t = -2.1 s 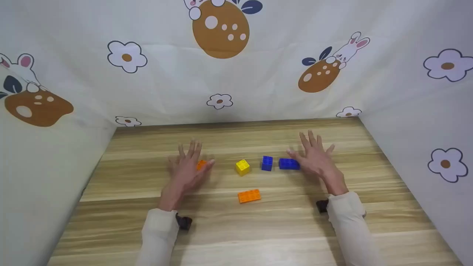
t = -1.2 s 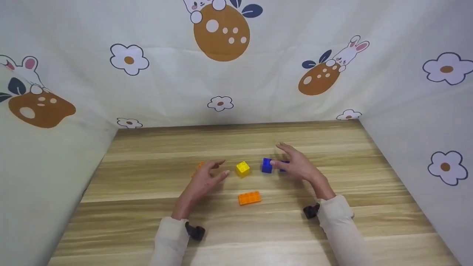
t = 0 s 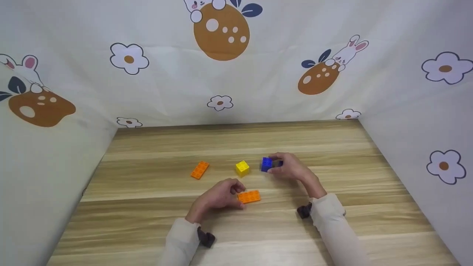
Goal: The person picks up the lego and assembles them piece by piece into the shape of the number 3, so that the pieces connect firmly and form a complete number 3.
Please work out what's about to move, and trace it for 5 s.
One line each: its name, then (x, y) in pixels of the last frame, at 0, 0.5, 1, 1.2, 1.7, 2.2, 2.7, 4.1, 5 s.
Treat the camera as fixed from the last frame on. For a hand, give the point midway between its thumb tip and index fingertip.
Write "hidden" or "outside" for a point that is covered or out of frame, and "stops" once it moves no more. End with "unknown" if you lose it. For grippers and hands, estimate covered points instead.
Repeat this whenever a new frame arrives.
small square blue lego brick: (267, 164) (267, 163) (268, 162) (268, 163) (264, 169) (258, 179) (254, 185) stops
right hand: (266, 165) (264, 164) (265, 164) (264, 164) (260, 171) (255, 180) (251, 188) (252, 192) (252, 188)

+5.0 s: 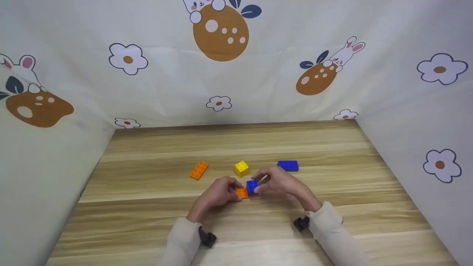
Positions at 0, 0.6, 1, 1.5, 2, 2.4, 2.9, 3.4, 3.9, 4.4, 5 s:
long blue lego brick: (288, 166) (288, 166) (288, 166) (287, 165) (287, 166) (288, 166) (288, 164) (287, 160) (278, 155) (268, 159) (254, 172)
right hand: (252, 188) (278, 162) (287, 159) (290, 163) (290, 167) (290, 168) (291, 166) (290, 163) (281, 159) (272, 163) (256, 175)

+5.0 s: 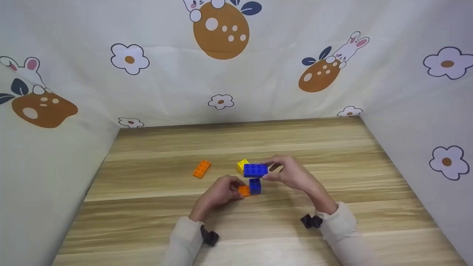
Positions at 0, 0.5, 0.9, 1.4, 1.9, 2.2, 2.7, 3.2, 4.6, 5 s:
long blue lego brick: (256, 171) (252, 177) (251, 180) stops
left hand: (242, 193) (241, 194) (240, 195) (241, 195) (240, 195) (241, 195) (241, 195) (241, 194) (235, 170) (240, 169)
right hand: (259, 173) (255, 180) (254, 182) (252, 184) (252, 184) (253, 183) (252, 184) stops

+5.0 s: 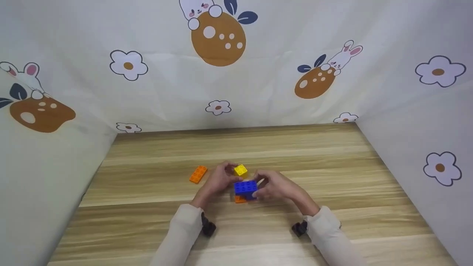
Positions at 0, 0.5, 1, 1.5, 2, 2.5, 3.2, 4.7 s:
square yellow lego brick: (241, 171) (241, 172) (240, 165) (240, 164) (241, 165) (250, 174) stops
left hand: (237, 174) (238, 175) (237, 168) (236, 166) (236, 167) (246, 173) (248, 177) (248, 178)

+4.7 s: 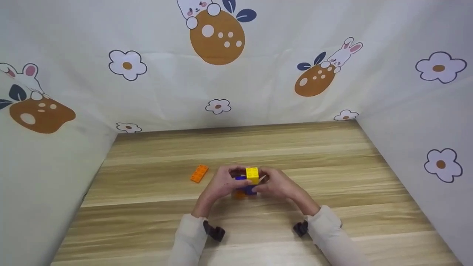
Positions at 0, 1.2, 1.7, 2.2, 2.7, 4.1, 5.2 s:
left hand: (249, 177) (248, 179) (248, 179) (240, 169) (208, 158) (194, 175) (197, 174)

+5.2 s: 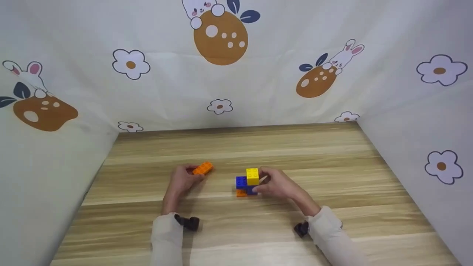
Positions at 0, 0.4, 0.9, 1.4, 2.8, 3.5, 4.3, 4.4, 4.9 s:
flat orange lego plate: (202, 169) (210, 160) (228, 158) (237, 163) (247, 171) stops
left hand: (198, 174) (204, 165) (222, 162) (231, 166) (243, 172) stops

